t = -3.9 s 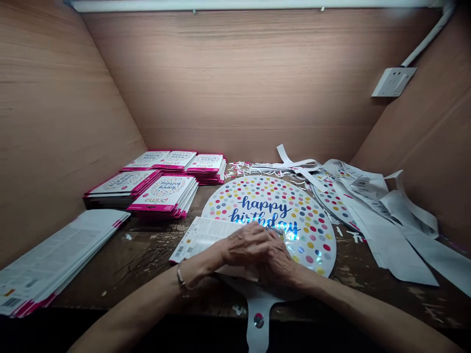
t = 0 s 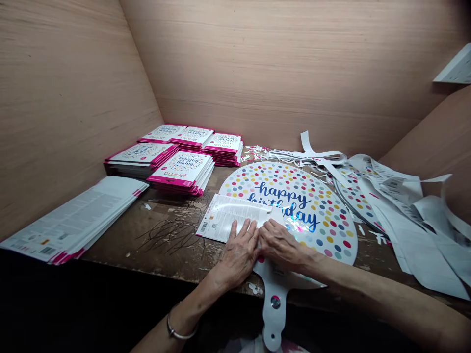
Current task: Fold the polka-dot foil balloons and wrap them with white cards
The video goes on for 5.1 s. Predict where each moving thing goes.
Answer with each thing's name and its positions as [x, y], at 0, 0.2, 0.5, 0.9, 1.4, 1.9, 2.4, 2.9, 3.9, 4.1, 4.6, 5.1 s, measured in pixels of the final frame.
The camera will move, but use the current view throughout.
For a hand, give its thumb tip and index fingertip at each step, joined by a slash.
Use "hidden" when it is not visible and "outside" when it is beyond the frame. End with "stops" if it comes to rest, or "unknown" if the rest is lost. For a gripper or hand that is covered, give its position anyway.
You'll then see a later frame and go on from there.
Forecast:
white and pink card sleeve: [235, 221] [235, 222] [235, 221] [237, 222] [234, 221] [235, 221] [234, 222] [235, 221] [255, 243] [246, 237] [244, 241] [239, 236]
left hand: [260, 248]/[260, 232] [257, 248]/[260, 233] [262, 249]/[262, 231] [264, 251]/[261, 233] [264, 250]/[261, 230] [264, 250]/[261, 232] [262, 250]/[261, 232] [262, 250]/[261, 231] [253, 281]/[253, 266] [245, 305]/[249, 259] [239, 299]/[243, 263] [223, 264]/[232, 258]
right hand: [263, 243]/[262, 242] [263, 251]/[257, 241] [262, 230]/[264, 230] [267, 234]/[272, 239] [263, 235]/[265, 235] [266, 231]/[270, 237] [269, 234]/[268, 238] [264, 240]/[266, 239] [282, 287]/[268, 253] [271, 289]/[259, 255] [272, 293]/[262, 272] [262, 250]/[265, 253]

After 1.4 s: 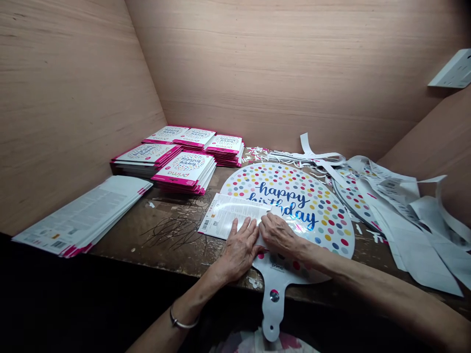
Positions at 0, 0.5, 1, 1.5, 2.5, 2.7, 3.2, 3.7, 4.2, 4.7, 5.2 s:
white and pink card sleeve: [235, 219] [236, 219] [235, 219] [236, 219] [258, 241] [249, 234] [246, 238] [241, 234] [230, 255] hidden hidden
left hand: [264, 247]/[262, 228] [264, 247]/[261, 230] [263, 247]/[261, 229] [262, 247]/[262, 229] [253, 275]/[254, 261] [246, 298]/[249, 254] [240, 292]/[244, 258] [225, 259]/[233, 254] [224, 301]/[243, 285] outside outside/[310, 346]
right hand: [263, 233]/[265, 233] [266, 229]/[270, 235] [269, 232]/[268, 236] [265, 238]/[266, 237] [281, 280]/[268, 249] [271, 282]/[260, 251] [271, 286]/[262, 267] [262, 247]/[265, 249] [258, 285]/[245, 280] [350, 347]/[329, 337] outside

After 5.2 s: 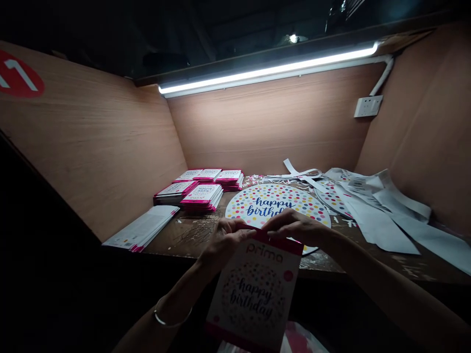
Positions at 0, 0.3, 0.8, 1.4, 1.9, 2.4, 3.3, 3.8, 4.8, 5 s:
white and pink card sleeve: [254, 292] [260, 296] [261, 274] [287, 234] [229, 166] [222, 167] [211, 169] stops
left hand: [259, 232]/[257, 235] [265, 238]/[263, 242] [256, 220]/[258, 221] [260, 221]/[258, 226] [224, 173]/[225, 174] unknown
right hand: [273, 237]/[264, 239] [284, 247]/[271, 241] [302, 252]/[290, 246] [286, 211]/[290, 220] [284, 201]/[281, 205] [278, 214]/[274, 217] [269, 243]/[268, 237] [267, 246]/[267, 238] [276, 206]/[277, 212] [297, 222]/[288, 213]

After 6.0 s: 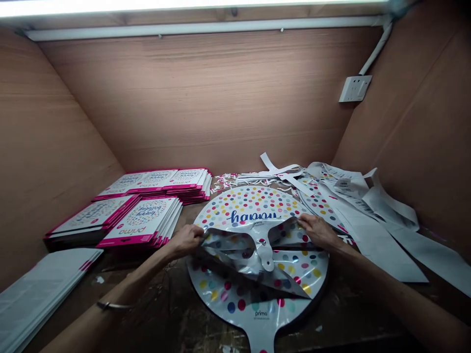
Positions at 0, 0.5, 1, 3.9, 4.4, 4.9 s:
polka-dot happy birthday foil balloon: [256, 245] [257, 235] [255, 216] [293, 293] [273, 276] [279, 271]
left hand: [199, 239]/[197, 246] [224, 216]/[224, 211] unknown
right hand: [299, 220]/[300, 227] [291, 208]/[291, 210] [290, 206]/[290, 208] [390, 336]/[371, 329] [231, 244]/[233, 243] [245, 237]/[241, 230]

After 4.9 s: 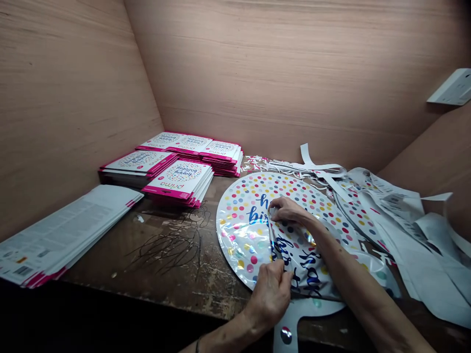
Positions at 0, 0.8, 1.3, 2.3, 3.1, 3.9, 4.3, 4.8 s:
polka-dot happy birthday foil balloon: [309, 261] [310, 261] [334, 211] [266, 255] [264, 257] [263, 252] [255, 244] [264, 255]
left hand: [287, 273]/[283, 283] [289, 273]/[284, 286] [258, 203]/[258, 195] [262, 260]/[255, 229] [254, 314]/[273, 300] [249, 294]/[259, 284] [231, 242]/[237, 244] [286, 243]/[283, 256]
right hand: [273, 219]/[268, 212] [275, 216]/[276, 212] [388, 195]/[380, 189] [256, 221]/[248, 211] [268, 220]/[261, 209] [270, 216]/[262, 209] [277, 231]/[268, 207] [273, 281]/[257, 279]

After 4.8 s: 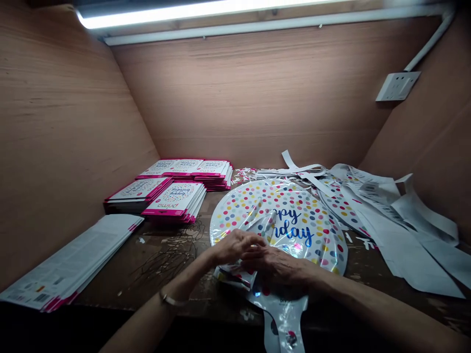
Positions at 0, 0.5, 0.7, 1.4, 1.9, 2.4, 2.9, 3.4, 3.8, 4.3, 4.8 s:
polka-dot happy birthday foil balloon: [247, 253] [257, 227] [259, 224] [261, 217] [265, 243] [269, 242] [293, 200] [339, 217] [331, 231] [317, 231] [314, 242]
white and pink card sleeve: [72, 257] [72, 257] [72, 257] [72, 257] [72, 257] [78, 261] [148, 212] [275, 243] [262, 246] [256, 247] [256, 245]
left hand: [257, 238]/[260, 251] [253, 214]/[248, 217] [251, 211]/[249, 215] [258, 208]/[257, 206] [215, 234]/[214, 221] [79, 302]/[71, 281] [107, 276]/[120, 244] [295, 275]/[286, 265] [315, 276]/[299, 262] [315, 273]/[298, 260] [319, 279]/[302, 263]
right hand: [258, 277]/[245, 277] [269, 220]/[265, 220] [269, 215]/[267, 206] [264, 213]/[267, 193] [270, 235]/[263, 230] [271, 234]/[269, 235] [296, 202]/[300, 201] [345, 217]/[350, 215] [336, 228]/[340, 224] [321, 225]/[320, 224] [318, 241]/[317, 230]

